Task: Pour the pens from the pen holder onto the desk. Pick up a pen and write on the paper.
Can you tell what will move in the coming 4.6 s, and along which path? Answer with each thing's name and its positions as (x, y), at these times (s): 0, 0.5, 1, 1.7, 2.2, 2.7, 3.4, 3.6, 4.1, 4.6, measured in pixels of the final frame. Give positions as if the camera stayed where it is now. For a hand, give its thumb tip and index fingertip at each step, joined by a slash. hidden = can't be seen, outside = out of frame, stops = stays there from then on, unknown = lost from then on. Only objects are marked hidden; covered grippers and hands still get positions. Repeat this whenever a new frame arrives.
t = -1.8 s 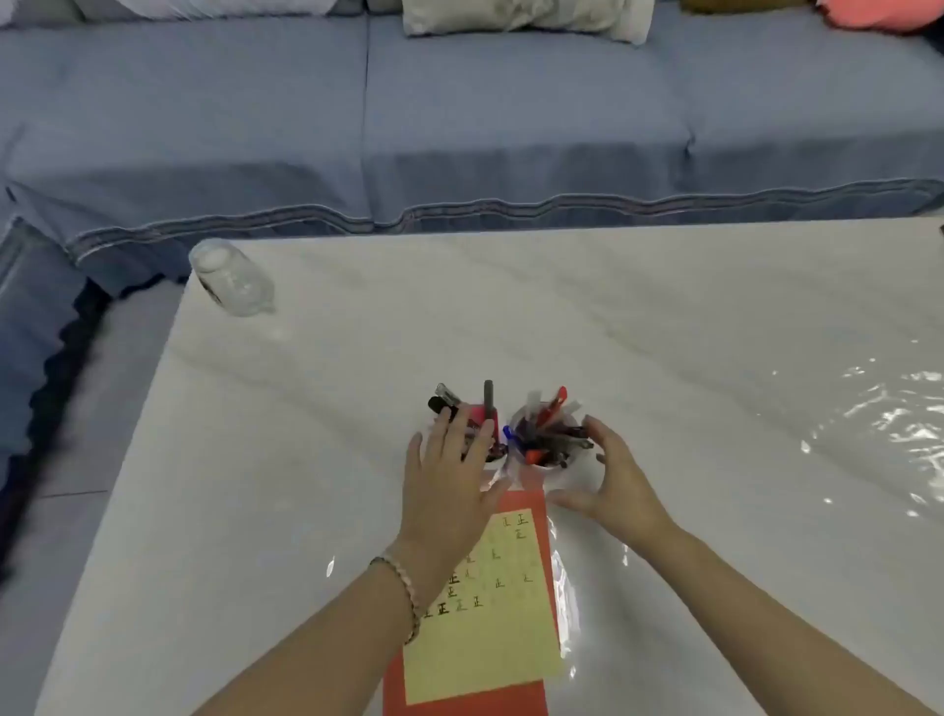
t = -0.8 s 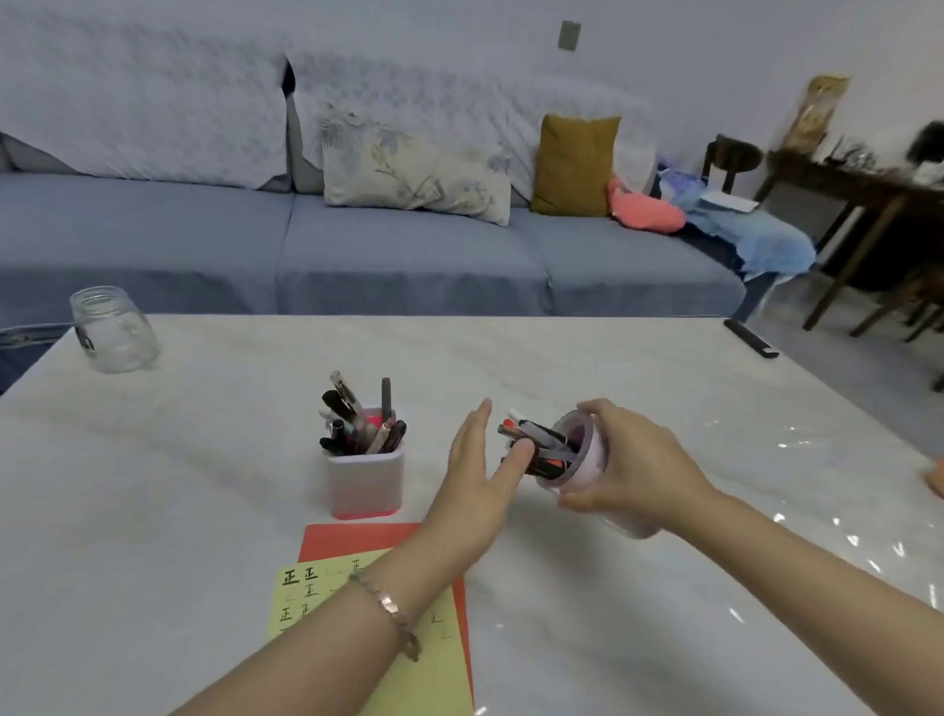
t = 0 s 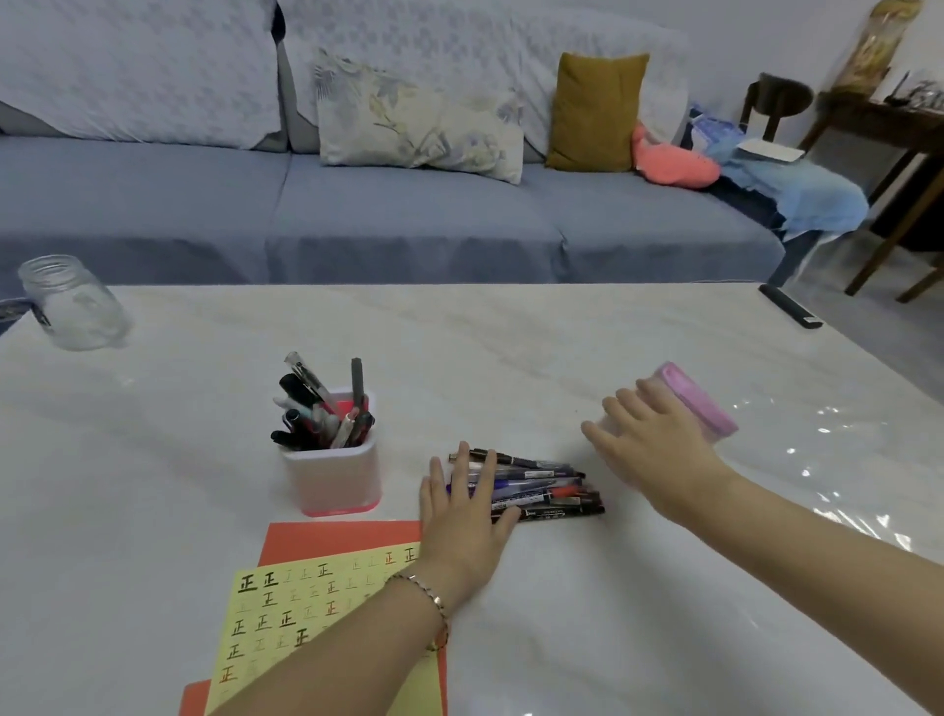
round pink pen holder: (681, 410) (545, 428) (418, 441) stops
square white and red pen holder: (333, 459) (333, 459) (348, 459) (445, 492) (589, 461) (664, 470) (647, 450) (562, 465) (268, 456) (302, 439)
bunch of red, blue and black pens: (531, 487) (539, 510) stops
bunch of black and gray pens: (322, 409) (322, 409) (339, 408) (379, 417) (528, 463) (538, 476) (529, 461) stops
left hand: (514, 497)/(491, 442) (437, 489)/(424, 406) (335, 465)/(338, 434) (383, 504)/(372, 516) (556, 496)/(525, 429) (556, 519)/(541, 456) (551, 475)/(526, 421) (601, 542)/(538, 413) (328, 478)/(228, 420) (332, 466)/(228, 409)
right hand: (662, 486)/(612, 433) (504, 454)/(568, 345) (382, 458)/(432, 387) (373, 559)/(395, 405) (592, 501)/(562, 402) (739, 501)/(664, 433) (615, 510)/(657, 379) (532, 539)/(586, 399) (534, 554)/(511, 525) (544, 548)/(536, 533)

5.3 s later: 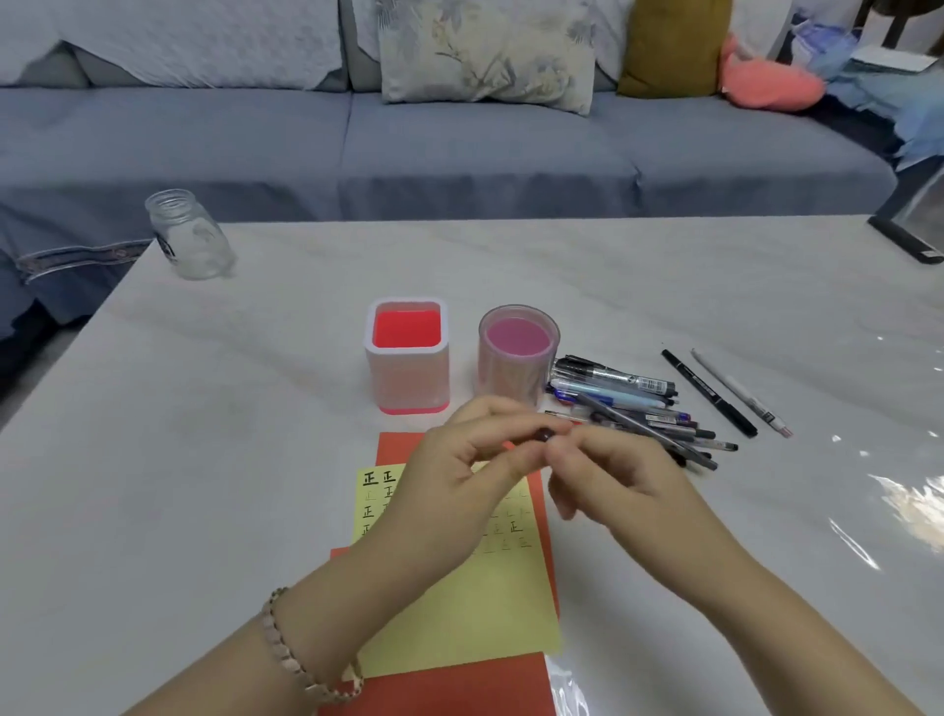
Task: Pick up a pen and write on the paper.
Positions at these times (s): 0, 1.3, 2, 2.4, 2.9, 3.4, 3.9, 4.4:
dark multicolor click pen: (544, 435) (506, 546) (551, 497) (496, 527) (506, 534) stops
yellow paper with written characters: (456, 567) (479, 536) (486, 529) (496, 525) stops
left hand: (557, 443)/(582, 417) (453, 607)/(428, 495) (441, 599)/(421, 511) stops
right hand: (529, 443)/(528, 487) (456, 575)/(481, 558) (509, 458)/(494, 455) (426, 490)/(432, 516) (439, 522)/(455, 556) stops

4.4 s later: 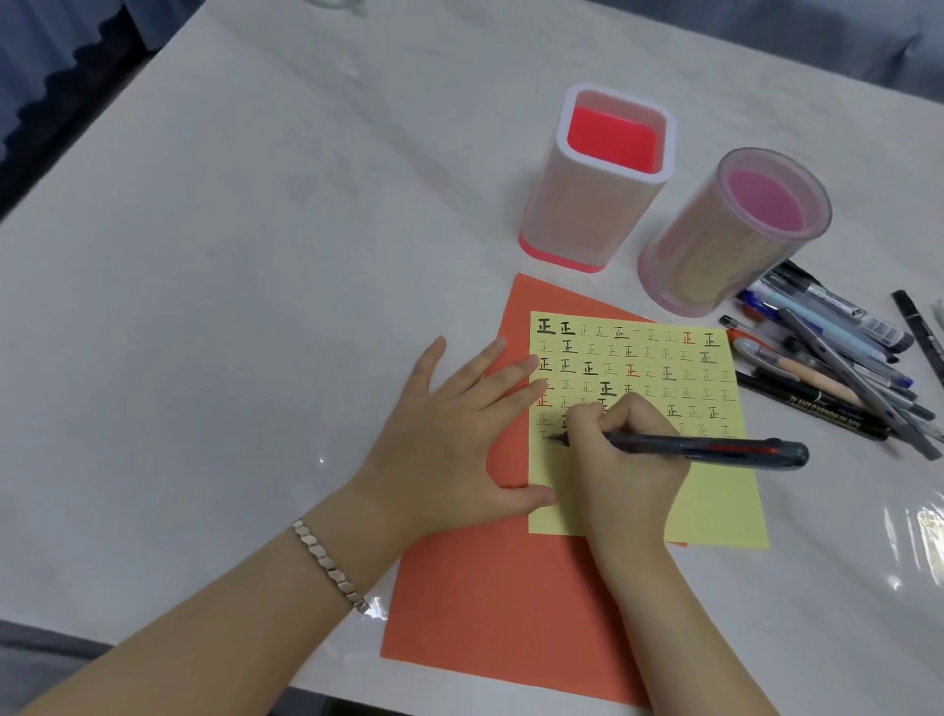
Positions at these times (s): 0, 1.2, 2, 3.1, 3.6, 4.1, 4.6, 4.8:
dark multicolor click pen: (679, 446) (735, 460) (838, 475) (828, 496) (724, 398) (840, 531) (830, 534) (860, 554)
left hand: (562, 493)/(547, 378) (561, 493)/(547, 378) (567, 495)/(554, 381) (562, 494)/(553, 387) (670, 369)/(733, 372) (803, 362)/(837, 370) (789, 387)/(798, 417) (806, 376)/(807, 391)
right hand: (582, 409)/(599, 450) (621, 380)/(633, 427) (880, 334)/(868, 464) (826, 372)/(709, 390) (702, 402)/(683, 454) (753, 422)/(692, 447) (742, 402)/(722, 488) (756, 384)/(763, 509)

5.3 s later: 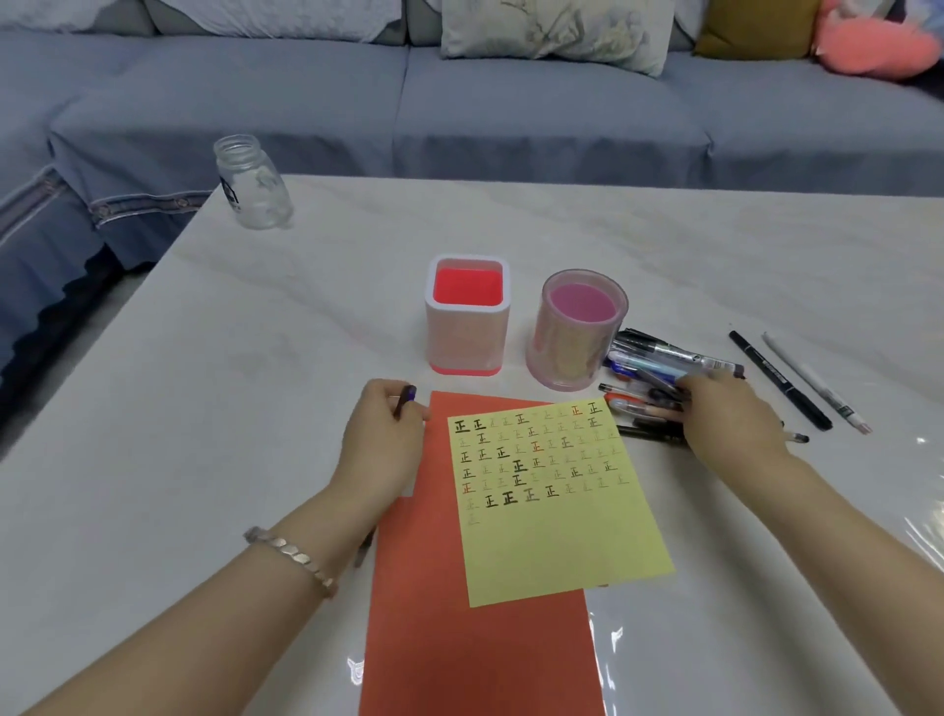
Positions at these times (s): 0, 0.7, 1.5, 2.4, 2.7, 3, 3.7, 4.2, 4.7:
dark multicolor click pen: (388, 465) (338, 419) stops
gray felt-tip pen: (671, 390) (539, 441) (583, 456) (551, 547) (616, 517) (600, 478) (563, 490) stops
gray pen cap: hidden (470, 419) (502, 509) (419, 488) (397, 483) stops
left hand: (407, 389)/(412, 377) (508, 418)/(521, 373) (530, 498)/(525, 526) (421, 491)/(424, 444) (490, 551)/(474, 483) stops
right hand: (708, 408)/(684, 389) (546, 460)/(534, 433) (516, 439)/(555, 486) (496, 599)/(502, 508) (577, 469)/(550, 446) (526, 438)/(533, 481) (505, 472)/(522, 513) stops

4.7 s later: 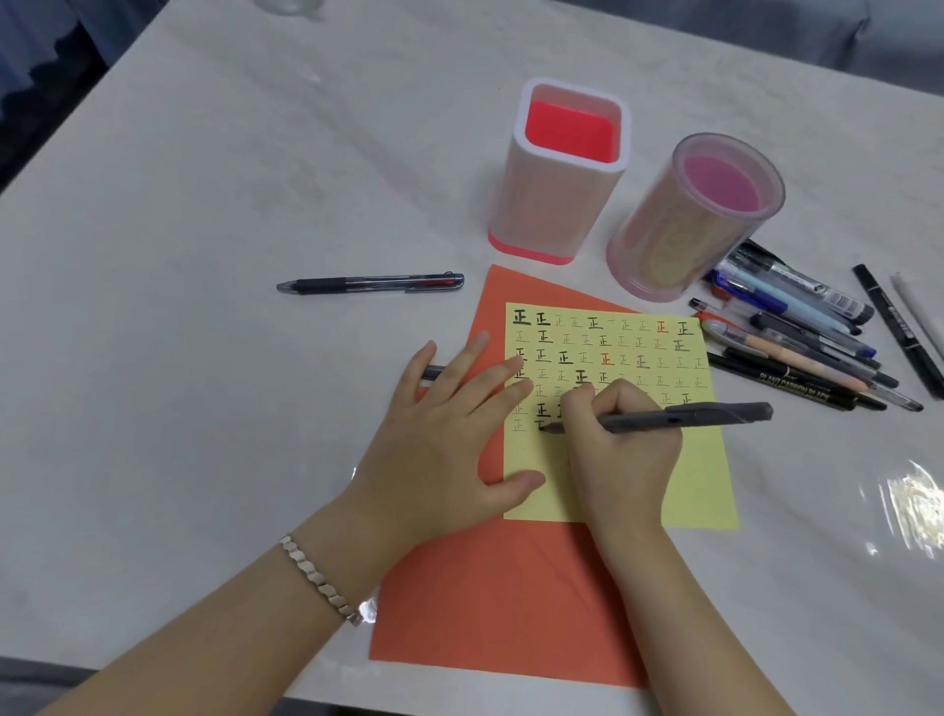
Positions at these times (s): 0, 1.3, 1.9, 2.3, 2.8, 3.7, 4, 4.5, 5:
gray felt-tip pen: (656, 419) (656, 420) (738, 434) (779, 466) (825, 472) (796, 449) (755, 405) (455, 331) (434, 315)
gray pen cap: (434, 372) (434, 372) (452, 370) (468, 369) (570, 400) (652, 440) (554, 403) (439, 360) (359, 329)
black pen with gold lettering: (782, 382) (782, 382) (782, 382) (782, 382) (782, 382) (782, 382) (782, 382) (739, 375) (700, 430)
left hand: (545, 470)/(531, 385) (543, 473)/(531, 384) (445, 389)/(465, 347) (476, 374)/(494, 369) (569, 410)/(611, 396) (692, 462)/(732, 466) (680, 431)/(688, 446) (408, 342)/(401, 347) (680, 440)/(671, 392)
right hand: (576, 391)/(598, 436) (578, 398)/(598, 439) (649, 367)/(657, 418) (660, 403)/(685, 447) (823, 403)/(703, 416) (739, 396)/(743, 456) (677, 418)/(699, 443) (761, 374)/(759, 357) (665, 417)/(649, 433)

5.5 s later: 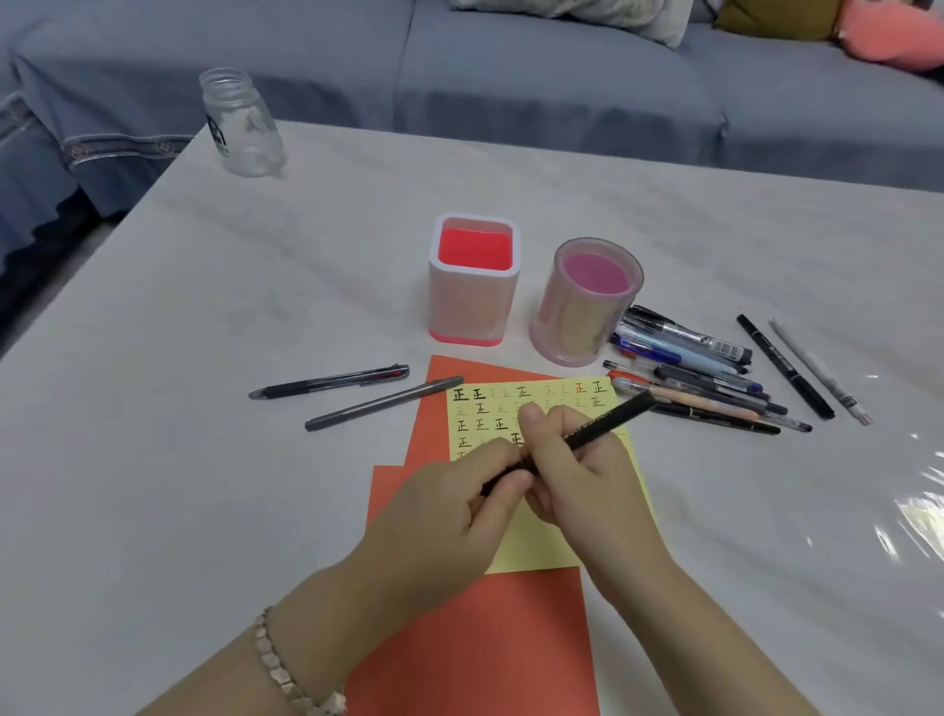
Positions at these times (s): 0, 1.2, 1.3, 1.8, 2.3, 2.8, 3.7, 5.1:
black pen with gold lettering: (569, 443) (617, 473) (606, 460) (573, 470) (563, 472) (566, 470) (569, 471) (599, 467)
black pen cap: (497, 481) (343, 430) stops
left hand: (530, 471)/(544, 475) (497, 530)/(480, 456) (496, 530)/(480, 454) (499, 531)/(482, 452) (498, 529)/(480, 451) (498, 527)/(479, 448) (499, 527)/(479, 449) (470, 491)/(464, 442)
right hand: (515, 403)/(551, 459) (607, 440)/(570, 418) (583, 413)/(544, 419) (516, 433)/(534, 487) (510, 444)/(523, 490) (518, 445)/(528, 487) (519, 451)/(534, 491) (538, 428)/(548, 477)

